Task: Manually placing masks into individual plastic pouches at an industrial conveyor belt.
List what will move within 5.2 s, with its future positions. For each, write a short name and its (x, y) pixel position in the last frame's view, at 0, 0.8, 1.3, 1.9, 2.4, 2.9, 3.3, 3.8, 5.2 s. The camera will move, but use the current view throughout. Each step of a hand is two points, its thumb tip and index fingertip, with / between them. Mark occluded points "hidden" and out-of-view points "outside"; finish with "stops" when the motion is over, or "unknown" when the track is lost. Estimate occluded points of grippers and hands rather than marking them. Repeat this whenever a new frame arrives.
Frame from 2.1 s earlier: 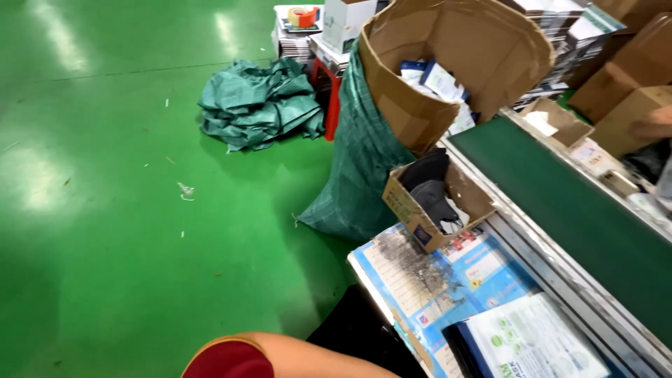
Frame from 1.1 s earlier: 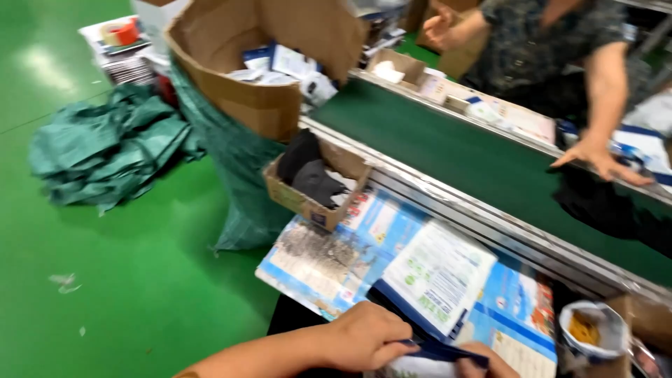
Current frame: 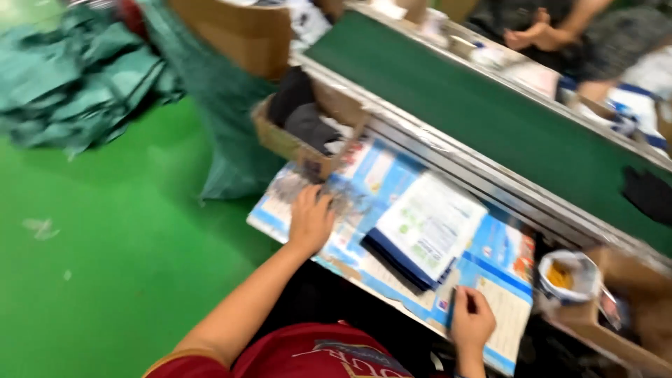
stack of black masks: (649, 194) (649, 194) (649, 194) (649, 194) (649, 194) (649, 194) (649, 194) (529, 138) (314, 232)
left hand: (331, 215)/(328, 198) (332, 216)/(330, 203) (329, 216)/(326, 203) (329, 224)/(330, 207) (300, 219)/(296, 212) (317, 214)/(316, 202) (300, 217)/(298, 208) (309, 221)/(307, 211) (307, 248)/(312, 200)

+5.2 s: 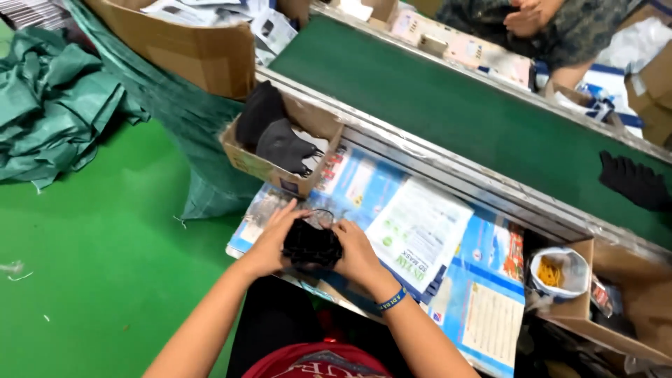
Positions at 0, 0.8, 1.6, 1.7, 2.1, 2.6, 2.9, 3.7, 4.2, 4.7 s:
stack of black masks: (312, 244) (322, 271) (376, 331) (376, 331) (376, 279) (366, 260) (361, 259) hidden hidden hidden
white and blue mask pouch: (417, 233) (417, 233) (410, 227) (409, 228) (418, 284) (406, 261) (425, 273) (424, 305) (396, 360) (414, 324)
left hand: (305, 259)/(307, 210) (315, 277)/(319, 257) (365, 330)/(376, 312) (360, 323)/(369, 304) (374, 275)/(386, 258) (374, 265)/(378, 251) (375, 274)/(387, 272) (383, 300)/(406, 303) (384, 366)/(395, 362) (406, 302)/(403, 281)
right hand: (312, 263)/(319, 226) (394, 278)/(393, 271) (389, 265)/(389, 249) (387, 264)/(384, 249) (412, 264)/(402, 255) (383, 273)/(395, 245) (375, 281)/(386, 247) (383, 322)/(388, 290) (397, 356)/(401, 323) (420, 313)/(416, 302)

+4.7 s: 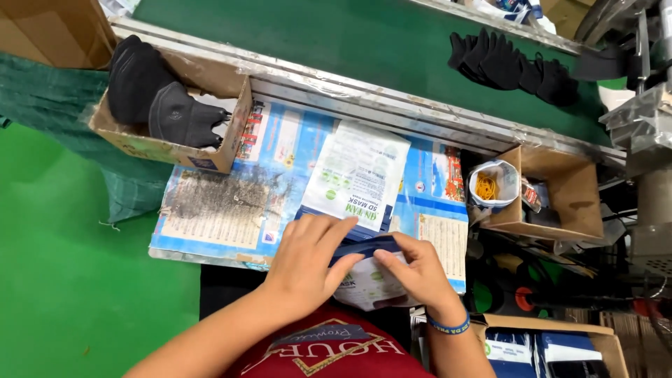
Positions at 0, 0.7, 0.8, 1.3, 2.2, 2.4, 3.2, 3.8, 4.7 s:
white and blue mask pouch: (370, 273) (300, 121) outside hidden hidden hidden hidden hidden hidden
stack of black masks: (486, 60) (486, 60) (486, 60) (446, 44) (328, 111) (261, 194) (261, 261) (343, 285) (311, 239)
white and blue mask pouch: (355, 176) (355, 176) (355, 176) (355, 176) (355, 176) (355, 176) (355, 176) (353, 172) (370, 217)
left hand: (355, 257)/(349, 235) (252, 138)/(256, 155) (179, 85)/(186, 92) (260, 177)/(265, 170) (327, 137)/(307, 87) (255, 206)/(246, 165) (234, 251)/(239, 220) (336, 286)/(334, 266) (312, 224)/(318, 205)
right hand: (374, 260)/(369, 249) (451, 206)/(443, 199) (455, 174)/(451, 163) (444, 65)/(464, 57) (347, 133)/(350, 95) (284, 209)/(273, 170) (312, 248)/(305, 232) (342, 222)/(350, 221) (341, 217)/(335, 201)

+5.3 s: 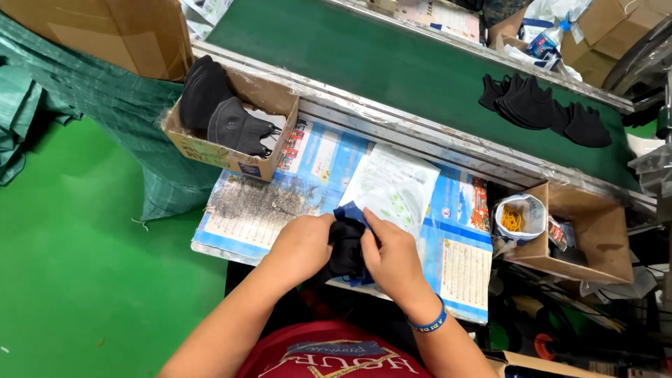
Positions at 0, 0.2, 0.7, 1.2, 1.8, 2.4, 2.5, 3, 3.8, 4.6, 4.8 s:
stack of black masks: (344, 248) (331, 241) (338, 254) hidden hidden hidden hidden hidden hidden hidden hidden
white and blue mask pouch: (376, 229) (382, 224) (385, 255) (395, 305) (413, 290) (409, 298) (410, 291) (411, 289) hidden hidden hidden
stack of black masks: (519, 101) (519, 101) (519, 101) (519, 101) (519, 101) (519, 101) (519, 101) (519, 101) (439, 70) (385, 126) (328, 184)
left hand: (327, 240)/(327, 227) (336, 230)/(334, 220) (350, 268)/(366, 260) (381, 331)/(398, 317) (390, 282)/(386, 268) (395, 283)/(377, 280) (394, 280)/(381, 275) (392, 291)/(371, 283) (329, 150)/(332, 148) (374, 132)/(366, 112) (311, 200)/(305, 174)
right hand: (363, 233)/(363, 208) (346, 249)/(354, 214) (350, 286)/(354, 248) (385, 306)/(380, 283) (425, 282)/(425, 278) (444, 284)/(443, 278) (439, 280)/(439, 275) (424, 286)/(414, 278) (431, 102)/(447, 97) (419, 113)/(414, 104) (344, 210)/(329, 187)

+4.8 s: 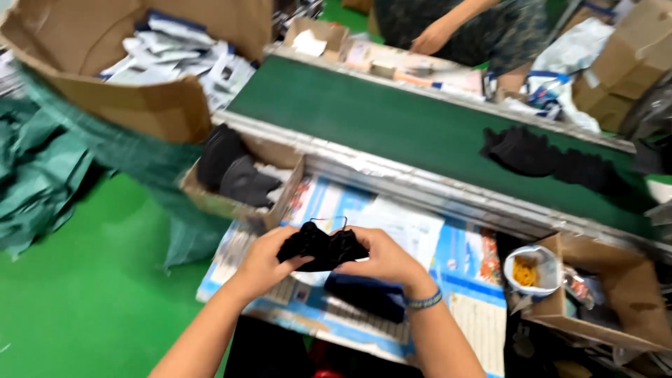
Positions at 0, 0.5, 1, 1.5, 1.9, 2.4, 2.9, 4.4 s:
stack of black masks: (323, 247) (278, 279) (277, 309) (373, 369) (373, 369) (347, 308) (322, 282) hidden
white and blue mask pouch: (383, 233) (383, 233) (383, 233) (364, 253) (365, 258) (401, 301) (371, 278) (402, 356)
left hand: (310, 260)/(307, 233) (285, 302)/(277, 267) (273, 316)/(274, 293) (361, 359)/(361, 338) (360, 357)/(363, 336) (346, 294)/(358, 278) (342, 285)/(348, 277) (369, 370)/(363, 360)
right hand: (340, 272)/(327, 247) (287, 310)/(290, 280) (384, 294)/(380, 286) (379, 296)/(383, 296) (369, 284)/(363, 272) (387, 285)/(374, 274) (342, 310)/(342, 277) (405, 361)/(401, 348)

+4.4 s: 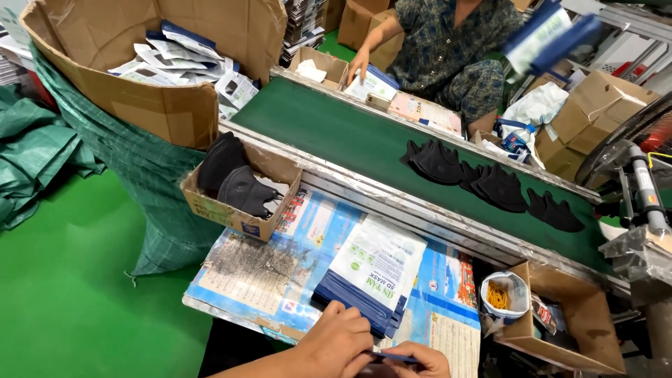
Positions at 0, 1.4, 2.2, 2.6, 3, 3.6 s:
white and blue mask pouch: (388, 363) (170, 32) (169, 65) (169, 65) (169, 65) hidden
stack of black masks: (435, 163) (435, 163) (382, 166) (295, 254) (271, 280) (268, 304)
left hand: (366, 364)/(360, 355) (275, 196)/(277, 190) (383, 169)/(362, 148) (290, 270)/(281, 213) (263, 294)/(264, 259) (269, 312)/(265, 297)
right hand: (392, 367)/(388, 354) (433, 183)/(448, 172) (391, 178)/(401, 169) (312, 269)/(307, 243) (274, 297)/(284, 273) (359, 315)/(357, 309)

